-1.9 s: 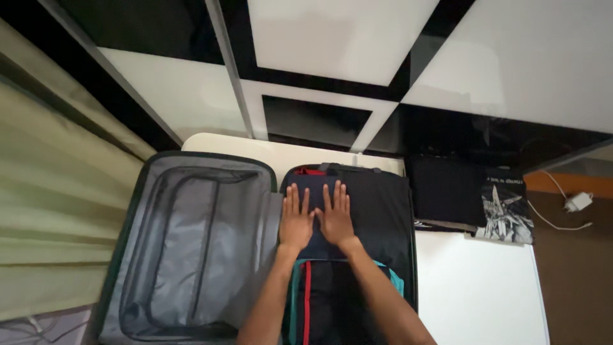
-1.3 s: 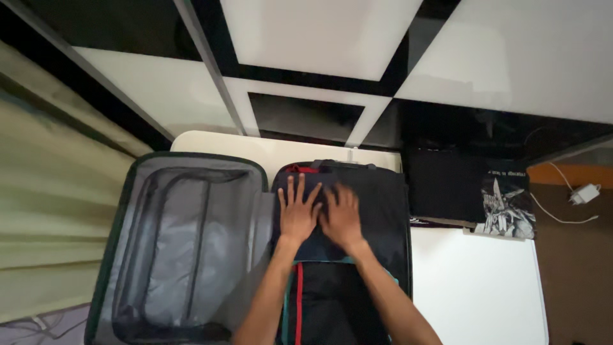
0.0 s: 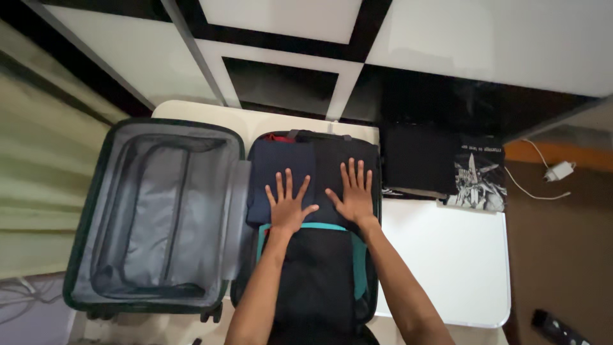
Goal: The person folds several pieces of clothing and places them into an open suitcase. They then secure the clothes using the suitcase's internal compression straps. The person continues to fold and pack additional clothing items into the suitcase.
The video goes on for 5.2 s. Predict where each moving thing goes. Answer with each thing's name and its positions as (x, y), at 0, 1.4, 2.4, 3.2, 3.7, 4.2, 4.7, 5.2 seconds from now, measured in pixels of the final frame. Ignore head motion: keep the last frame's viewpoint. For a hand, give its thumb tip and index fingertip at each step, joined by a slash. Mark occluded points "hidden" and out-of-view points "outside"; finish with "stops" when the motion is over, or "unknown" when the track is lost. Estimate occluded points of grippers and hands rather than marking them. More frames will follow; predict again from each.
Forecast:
black shorts with red stripe: (316, 280) (316, 280) (316, 280) (316, 280) (316, 280) (316, 280) (316, 280) (298, 286)
left hand: (318, 207)/(308, 175) (384, 252)/(386, 226) (390, 212)/(383, 192) (364, 165)/(362, 148) (363, 167)/(360, 145) (341, 162)/(331, 138) (313, 263)/(304, 237) (283, 316)/(292, 296)
right hand: (327, 191)/(344, 163) (416, 262)/(416, 248) (447, 243)/(453, 225) (380, 162)/(373, 145) (364, 159)/(368, 142) (364, 156)/(371, 143) (353, 234)/(362, 214) (313, 332)/(313, 311)

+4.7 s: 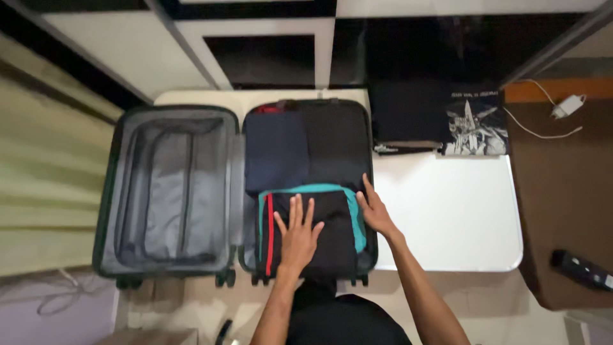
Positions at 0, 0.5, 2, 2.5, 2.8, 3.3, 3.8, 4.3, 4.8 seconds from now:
black shorts with red stripe: (319, 233) (310, 250) (305, 226) (303, 236) (308, 236) (310, 241) (305, 245) (305, 246) (304, 254)
left hand: (323, 223)/(311, 201) (300, 277)/(306, 256) (296, 261)/(309, 232) (297, 267)/(304, 239) (292, 263)/(301, 244) (275, 262)/(298, 248) (287, 274)/(297, 253) (287, 272)/(297, 255) (299, 293)/(293, 288)
right hand: (358, 195)/(365, 176) (331, 286)/(327, 267) (308, 269)/(312, 229) (321, 268)/(315, 240) (332, 267)/(323, 241) (336, 267)/(324, 244) (326, 273)/(318, 250) (325, 272)/(316, 250) (336, 288)/(345, 287)

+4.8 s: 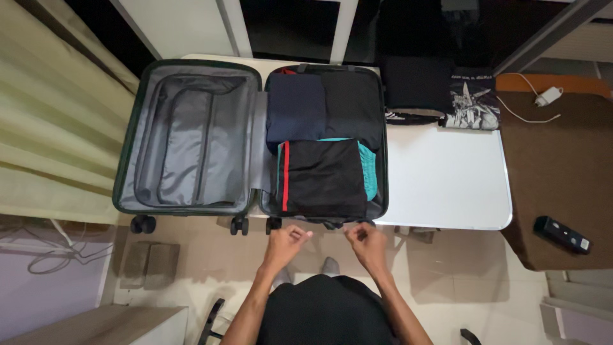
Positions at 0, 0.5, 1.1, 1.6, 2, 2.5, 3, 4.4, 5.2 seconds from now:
gray compression strap with buckle: (331, 224) (326, 226) (322, 230) (321, 233) (330, 233) (334, 225) (333, 226) (327, 234) (331, 223)
left hand: (309, 234)/(301, 233) (313, 223)/(316, 223) (304, 231)/(307, 226) (304, 232)/(309, 223) (312, 233)/(301, 225) (327, 228)/(327, 219) (331, 237)/(331, 215) (326, 240)/(320, 235) (324, 223)/(325, 216)
right hand: (345, 228)/(353, 228) (339, 226)/(335, 232) (322, 244)/(326, 218) (322, 239)/(325, 229) (328, 241)/(328, 227) (337, 234)/(338, 213) (342, 231)/(340, 221) (330, 241)/(330, 231) (338, 223)/(336, 217)

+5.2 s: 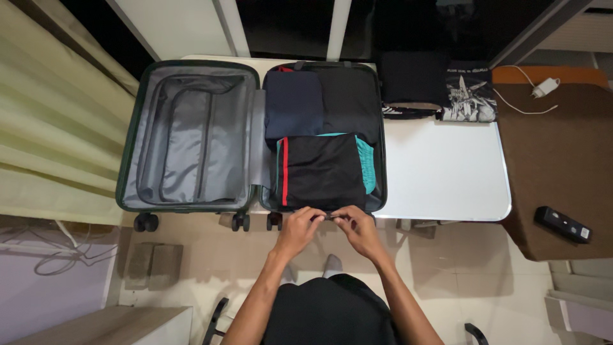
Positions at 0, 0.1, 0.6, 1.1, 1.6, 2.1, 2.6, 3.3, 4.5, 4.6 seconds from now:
gray compression strap with buckle: (329, 217) (329, 217) (331, 214) (311, 209) (313, 207) (310, 214) (313, 218) (322, 193) (325, 159) (325, 164)
left hand: (323, 219)/(324, 213) (325, 224)/(326, 212) (321, 223)/(323, 215) (300, 210)/(297, 207) (313, 210)/(310, 201) (298, 214)/(295, 211) (311, 221)/(309, 216) (320, 218)/(316, 192) (331, 166)/(332, 165) (329, 170)/(331, 169)
right hand: (336, 219)/(335, 213) (335, 218)/(334, 213) (350, 218)/(350, 213) (353, 217)/(352, 212) (323, 215)/(324, 217) (321, 217)/(322, 216) (313, 223)/(310, 214) (328, 197)/(329, 190) (329, 158)/(329, 159) (331, 162)/(330, 163)

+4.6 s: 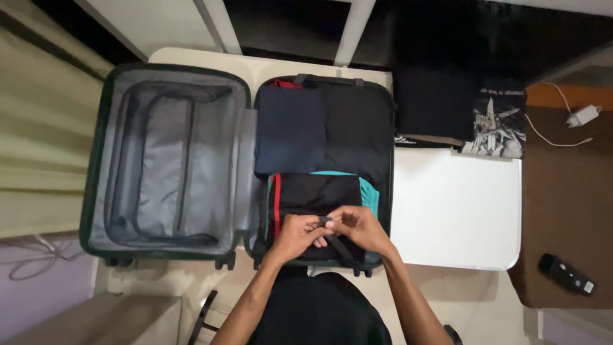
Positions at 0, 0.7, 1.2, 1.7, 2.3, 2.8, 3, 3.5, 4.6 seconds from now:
gray compression strap with buckle: (324, 221) (305, 270) (290, 274) (298, 261) (318, 200) (316, 179) (316, 179) (318, 175) (314, 180)
gray compression strap with buckle: (329, 80) (329, 80) (329, 80) (329, 80) (329, 80) (329, 80) (329, 80) (328, 85) (340, 124)
left hand: (327, 229)/(329, 225) (309, 284)/(309, 280) (294, 291)/(286, 287) (302, 279)/(294, 278) (323, 210)/(314, 211) (320, 182)/(313, 187) (321, 183)/(315, 188) (323, 179)/(316, 187) (318, 183)/(315, 187)
right hand: (330, 222)/(328, 221) (325, 269)/(328, 266) (292, 266)/(290, 258) (293, 263)/(290, 256) (328, 259)/(339, 251) (349, 222)/(343, 218) (338, 126)/(333, 120) (340, 76)/(355, 79) (337, 99)/(334, 117)

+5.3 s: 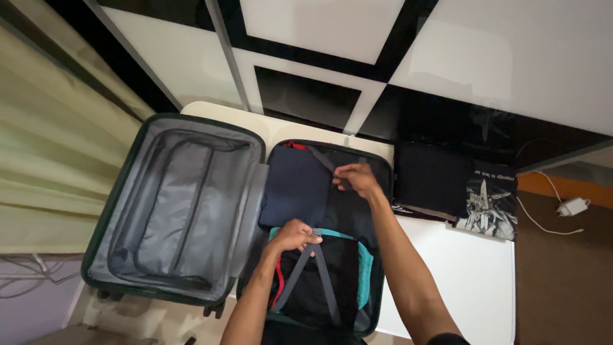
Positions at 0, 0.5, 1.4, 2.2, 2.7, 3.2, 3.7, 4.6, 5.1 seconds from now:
gray compression strap with buckle: (341, 178) (350, 157) (342, 185) (332, 187) (324, 215) (319, 219) stops
left hand: (320, 240)/(315, 243) (320, 239)/(316, 242) (317, 239)/(313, 243) (318, 240)/(311, 244) (318, 240)/(310, 243) (319, 239)/(313, 240) (319, 238)/(313, 229) (319, 236)/(309, 224) (319, 238)/(306, 230)
right hand: (340, 172)/(338, 171) (346, 156)/(350, 152) (343, 187)/(344, 187) (331, 189)/(342, 180) (326, 218)/(328, 215) (324, 221)/(324, 221) (323, 223)/(324, 224) (322, 226)/(325, 228) (322, 228)/(325, 229)

